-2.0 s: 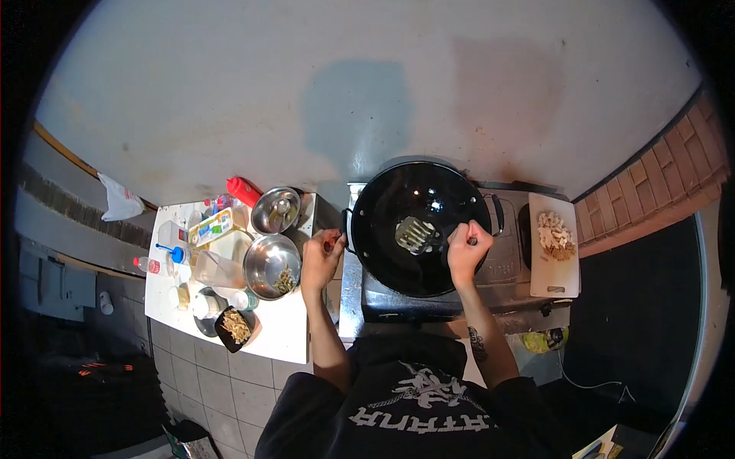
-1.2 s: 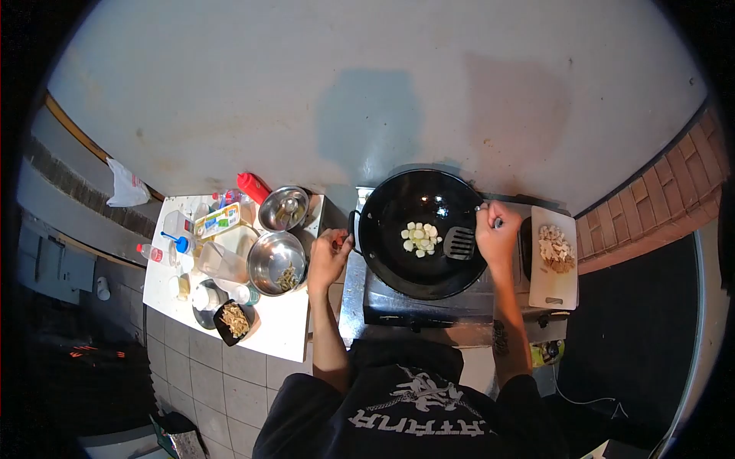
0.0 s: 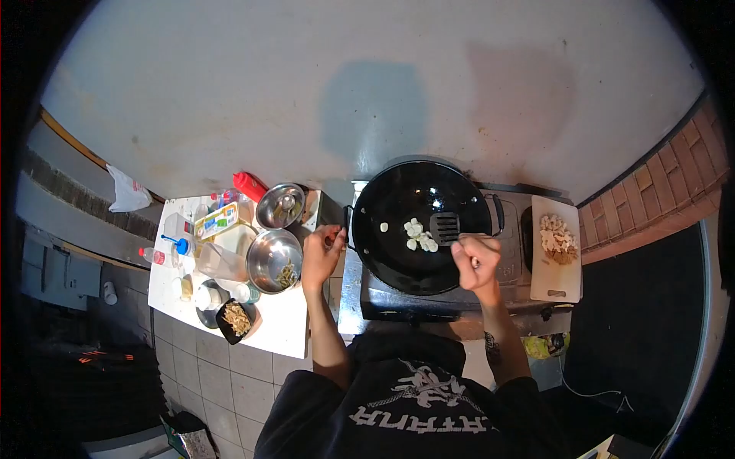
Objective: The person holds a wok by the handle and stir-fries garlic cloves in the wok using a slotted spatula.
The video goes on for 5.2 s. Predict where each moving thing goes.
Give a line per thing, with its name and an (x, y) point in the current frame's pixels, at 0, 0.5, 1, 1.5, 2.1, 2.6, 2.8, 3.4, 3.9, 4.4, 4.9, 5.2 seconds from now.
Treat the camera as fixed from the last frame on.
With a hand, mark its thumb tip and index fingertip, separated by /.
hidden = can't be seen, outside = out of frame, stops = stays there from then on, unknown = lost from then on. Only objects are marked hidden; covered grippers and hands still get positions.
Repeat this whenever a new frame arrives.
slotted metal spatula: (446, 228) (431, 243) (432, 241) (416, 236) (417, 236) (401, 232) (412, 232) (419, 235) (426, 227) (419, 233) (428, 223) (448, 238)
garlic cloves: (419, 236) (410, 232) (409, 231) (404, 230) (404, 229) (418, 232) (406, 233) (412, 230) (416, 232) (408, 231) (405, 233) (410, 230)
right hand: (454, 244)/(466, 257) (480, 227)/(486, 248) (471, 219)/(477, 241) (461, 221)/(465, 242) (468, 216)/(473, 237) (452, 205)/(459, 228) (467, 205)/(474, 228) (465, 219)/(469, 238) (480, 197)/(485, 220) (468, 212)/(472, 229) (496, 199)/(497, 226) (477, 189)/(482, 211)

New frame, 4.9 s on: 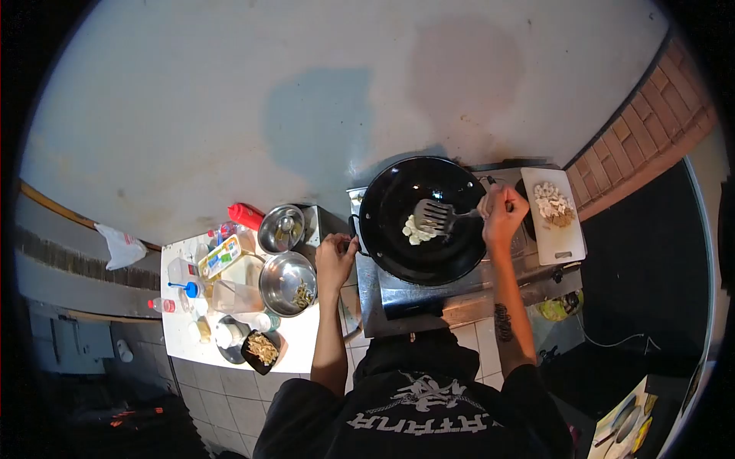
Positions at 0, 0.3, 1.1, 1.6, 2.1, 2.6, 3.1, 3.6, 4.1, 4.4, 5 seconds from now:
slotted metal spatula: (435, 217) (457, 227) (425, 218) (441, 222) (418, 236) (419, 237) (430, 228) (424, 234) (427, 231) (423, 236) (434, 228)
garlic cloves: (417, 231) (420, 227) (406, 220) (426, 225) (424, 221) (427, 221) (426, 229) (424, 220) (425, 224) (425, 221) (423, 228)
right hand: (493, 182)/(500, 206) (474, 176)/(483, 195) (452, 193)/(465, 214) (475, 204)/(484, 227) (459, 197)/(468, 218) (452, 211)/(469, 226) (479, 194)/(486, 222) (450, 203)/(454, 226) (458, 202)/(463, 227) (453, 205)/(458, 229) (460, 204)/(468, 226)

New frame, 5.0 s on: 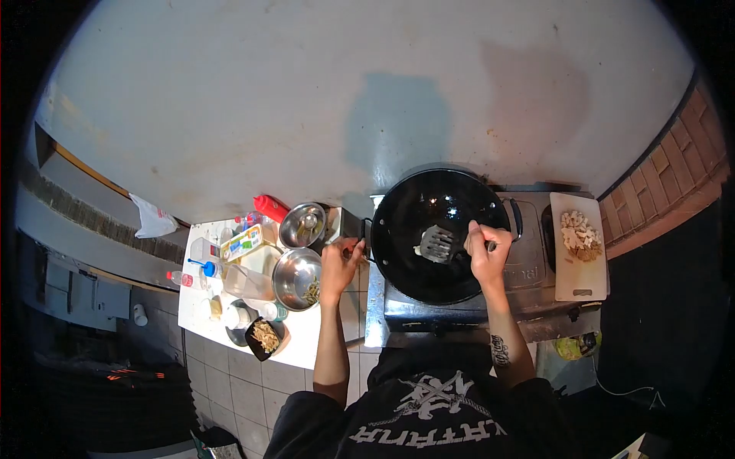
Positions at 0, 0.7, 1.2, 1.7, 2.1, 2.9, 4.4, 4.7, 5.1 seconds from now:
garlic cloves: (428, 243) (433, 245) (434, 242) (431, 246) (429, 245) (433, 255) (406, 246) (428, 248) (427, 246)
right hand: (470, 222)/(476, 247) (485, 231)/(484, 258) (500, 222)/(494, 251) (467, 209)/(462, 235) (485, 216)/(478, 245) (495, 218)/(488, 250) (448, 228)/(466, 249) (448, 262)/(467, 273) (500, 230)/(500, 255)

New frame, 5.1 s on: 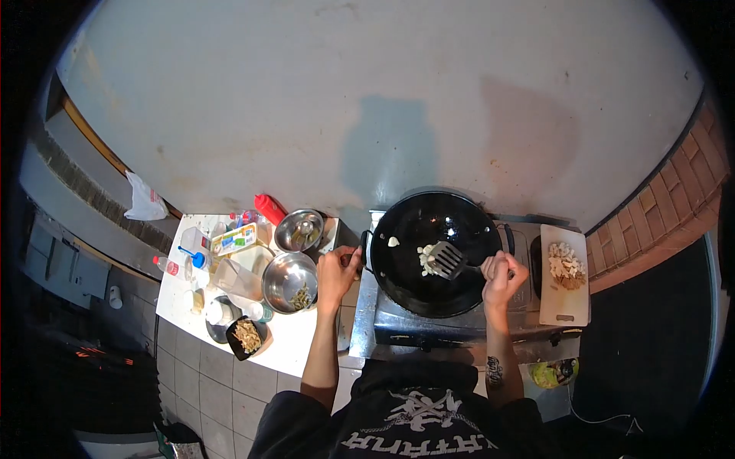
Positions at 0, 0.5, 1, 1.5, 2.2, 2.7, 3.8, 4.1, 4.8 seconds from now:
slotted metal spatula: (448, 260) (410, 249) (463, 262) (426, 259) (448, 265) (453, 280) (447, 284) (434, 266) (433, 263)
garlic cloves: (428, 259) (431, 264) (432, 260) (403, 264) (428, 260) (430, 260) (426, 262) (427, 261) (429, 253)
right hand: (497, 250)/(495, 273) (456, 223)/(455, 246) (492, 232)/(497, 254) (456, 234)/(466, 252) (469, 272)/(480, 286) (472, 297)/(484, 307) (500, 259)/(498, 282) (492, 244)/(490, 269) (475, 246)/(474, 267)

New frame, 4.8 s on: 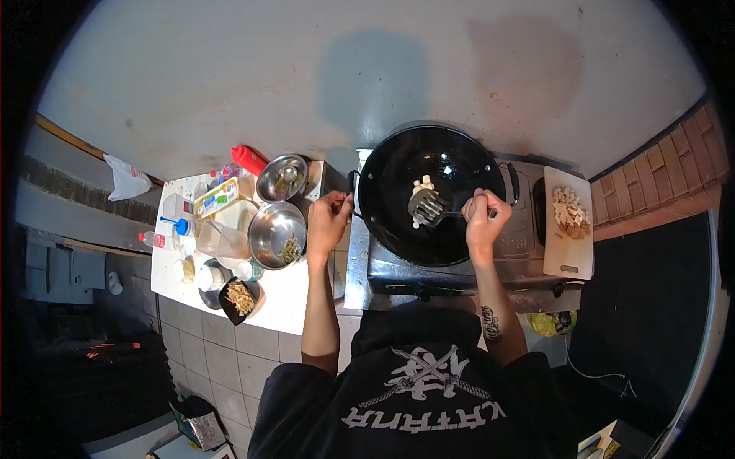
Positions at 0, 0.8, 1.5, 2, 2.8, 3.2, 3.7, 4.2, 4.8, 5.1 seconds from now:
slotted metal spatula: (430, 207) (429, 197) (428, 202) (471, 205) (453, 199) (461, 207) (461, 207) (449, 209) (451, 203) (448, 202)
garlic cloves: (424, 195) (426, 207) (418, 199) (427, 202) (429, 211) (428, 204) (426, 203) (420, 201) stops
right hand: (476, 187)/(476, 211) (480, 172)/(480, 198) (481, 167)/(485, 194) (475, 163)/(488, 181) (467, 215)/(477, 228) (488, 216)/(497, 231) (505, 200)/(512, 224) (487, 197)/(498, 219) (474, 195)/(487, 214) (462, 198)/(476, 214)

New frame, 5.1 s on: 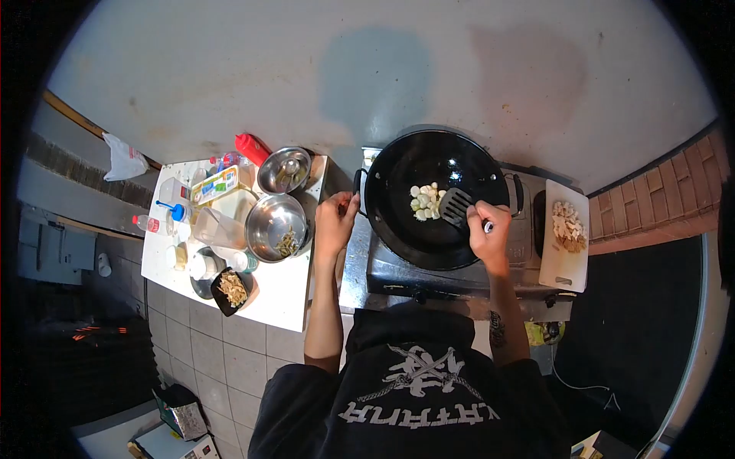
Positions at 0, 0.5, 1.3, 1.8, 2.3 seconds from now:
slotted metal spatula: (457, 208) (460, 216) (471, 206) (444, 212) (439, 218)
right hand: (471, 205)/(484, 222) (493, 178)/(499, 199) (502, 206)/(510, 230) (505, 195)/(504, 219) (489, 197)/(491, 221)

